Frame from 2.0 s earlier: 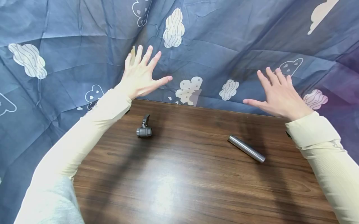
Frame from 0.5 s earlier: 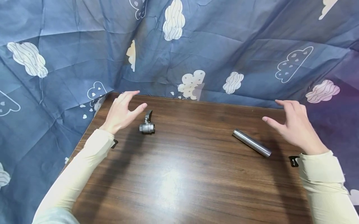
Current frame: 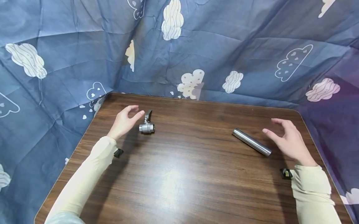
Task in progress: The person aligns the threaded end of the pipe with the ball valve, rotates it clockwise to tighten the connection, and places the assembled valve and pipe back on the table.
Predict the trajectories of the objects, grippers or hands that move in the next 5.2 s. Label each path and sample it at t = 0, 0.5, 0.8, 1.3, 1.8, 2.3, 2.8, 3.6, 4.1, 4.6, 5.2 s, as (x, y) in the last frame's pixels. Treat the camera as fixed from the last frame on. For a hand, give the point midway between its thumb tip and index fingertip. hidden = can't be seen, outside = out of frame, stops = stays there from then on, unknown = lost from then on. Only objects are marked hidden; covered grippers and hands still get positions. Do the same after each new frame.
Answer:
left hand: (147, 109) (146, 118) (148, 123) (150, 125) (152, 127) (154, 128) (154, 129) (153, 127) (153, 127) (153, 124) (154, 122)
right hand: (275, 125) (270, 138) (269, 143) (268, 149) (268, 151) (268, 152) (267, 151) (267, 151) (268, 149) (268, 145) (269, 142)

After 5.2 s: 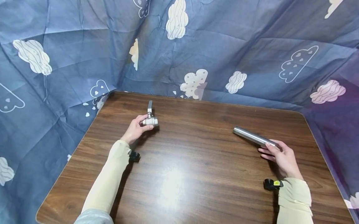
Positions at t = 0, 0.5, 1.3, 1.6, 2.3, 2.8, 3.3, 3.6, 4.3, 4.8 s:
steel ball valve with lever handle: (150, 121) (149, 121) (155, 118) (158, 116) (165, 116) (170, 116) (176, 113) stops
threaded steel pipe: (255, 138) (255, 135) (251, 125) (250, 121) (240, 116) (233, 114) (229, 112) (226, 112) (217, 116) (215, 117)
left hand: (157, 121) (157, 120) (162, 118) (165, 116) (172, 117) (177, 117) (183, 113) stops
right hand: (272, 143) (271, 141) (268, 131) (268, 128) (260, 121) (253, 119) (249, 115) (247, 115) (239, 118) (236, 118)

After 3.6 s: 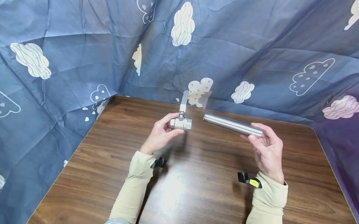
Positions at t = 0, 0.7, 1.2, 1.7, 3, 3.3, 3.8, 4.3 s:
threaded steel pipe: (233, 125) (223, 129) (220, 130) (218, 129) (214, 131) stops
right hand: (256, 130) (246, 132) (243, 133) (241, 132) (235, 133) stops

